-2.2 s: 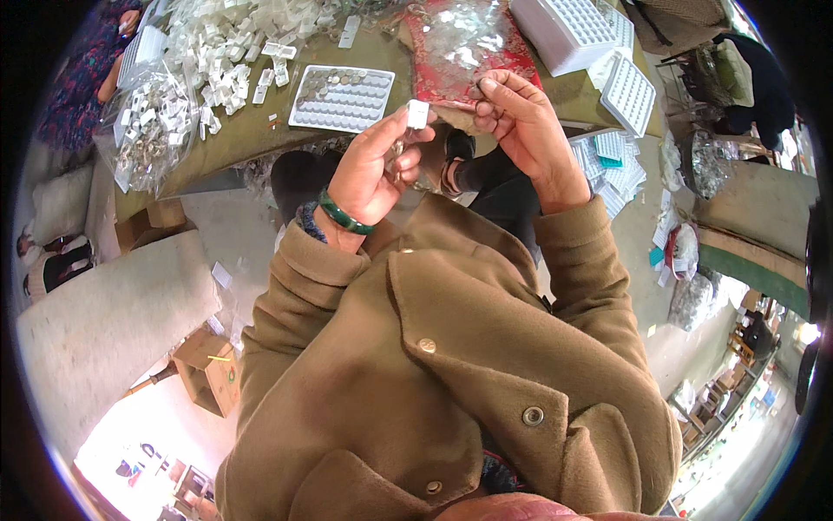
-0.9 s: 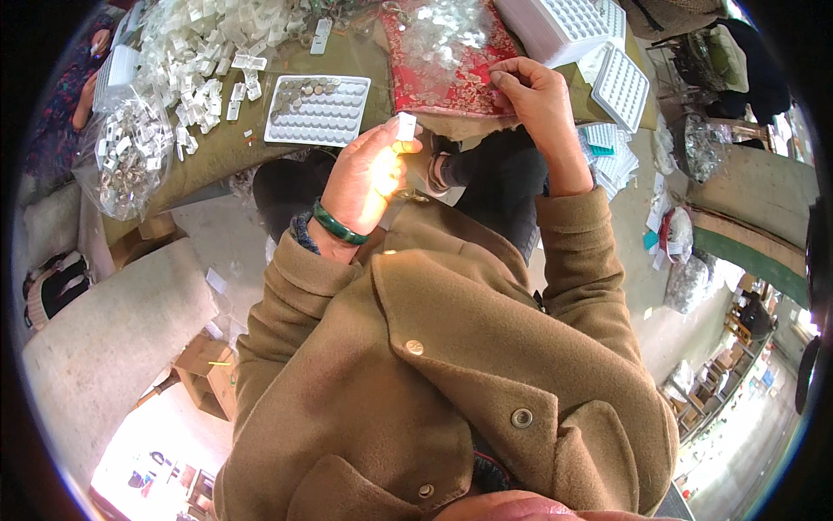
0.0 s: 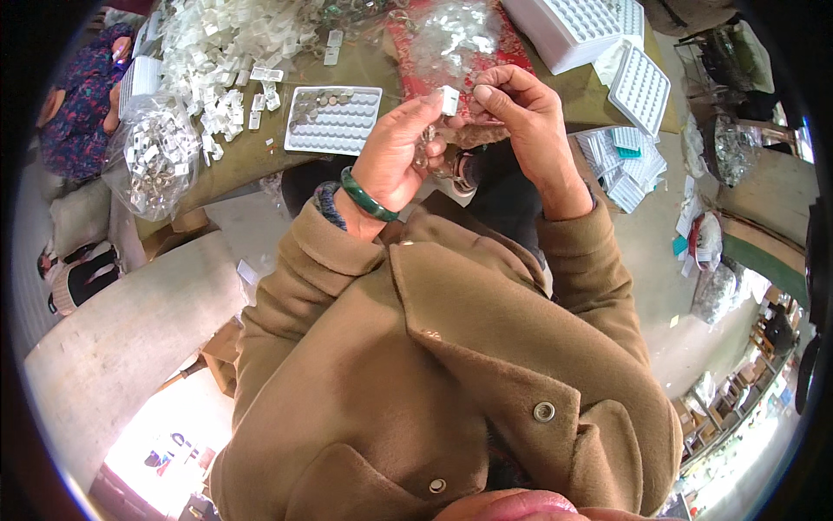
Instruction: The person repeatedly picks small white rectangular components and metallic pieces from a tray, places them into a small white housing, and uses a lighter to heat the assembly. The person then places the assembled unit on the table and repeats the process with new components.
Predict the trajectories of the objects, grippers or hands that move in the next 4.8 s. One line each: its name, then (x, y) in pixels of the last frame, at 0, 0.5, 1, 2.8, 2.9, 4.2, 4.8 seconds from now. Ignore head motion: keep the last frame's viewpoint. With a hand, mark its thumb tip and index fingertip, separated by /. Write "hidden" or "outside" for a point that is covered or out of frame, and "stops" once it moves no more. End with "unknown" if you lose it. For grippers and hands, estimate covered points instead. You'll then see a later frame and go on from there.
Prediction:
small white keychain light: (449, 102) (435, 112) (397, 121) hidden hidden hidden hidden
left hand: (432, 97)/(449, 105) (420, 102)/(439, 111) (379, 112)/(394, 118) (159, 135)/(149, 121) (158, 138)/(148, 124) (273, 119)/(275, 101) (303, 125)/(300, 113)
right hand: (480, 90)/(478, 85) (456, 107)/(455, 99) (418, 114)/(411, 105) outside outside (369, 154)/(347, 138) (335, 142)/(320, 121)

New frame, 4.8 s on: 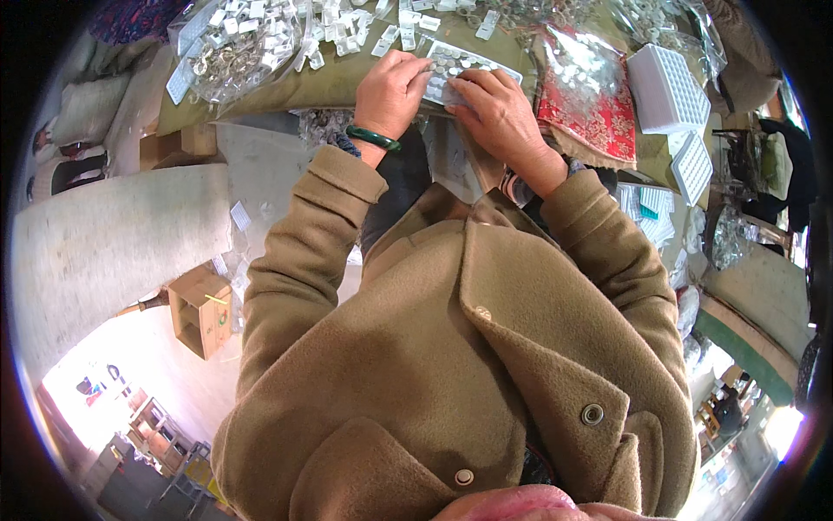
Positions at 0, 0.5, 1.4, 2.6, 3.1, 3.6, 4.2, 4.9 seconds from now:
left hand: (427, 76)/(430, 64) (443, 77)/(438, 67) (448, 72)/(442, 61) (440, 81)/(443, 70) (434, 56)/(439, 47) (436, 60)/(438, 50) (451, 66)/(460, 54) (453, 63)/(458, 55)
right hand: (456, 106)/(453, 80) (457, 118)/(456, 95) stops

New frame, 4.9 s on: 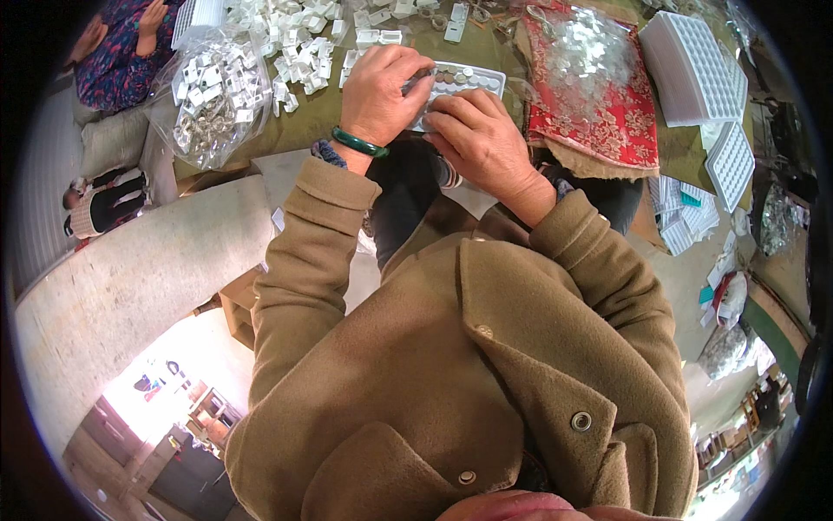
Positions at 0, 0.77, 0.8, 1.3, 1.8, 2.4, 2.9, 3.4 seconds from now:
left hand: (427, 76)/(430, 66) (433, 80)/(432, 63) (433, 80)/(432, 62) (441, 82)/(436, 62) (443, 79)/(437, 63) (358, 116)/(357, 98) (441, 158)/(451, 142) (525, 168)/(540, 161)
right hand: (437, 138)/(437, 122) (438, 138)/(437, 122) (438, 138)/(437, 122) (437, 139)/(438, 122) (438, 139)/(433, 118) (437, 141)/(434, 125) (561, 220)/(558, 210) (606, 256)/(607, 239)

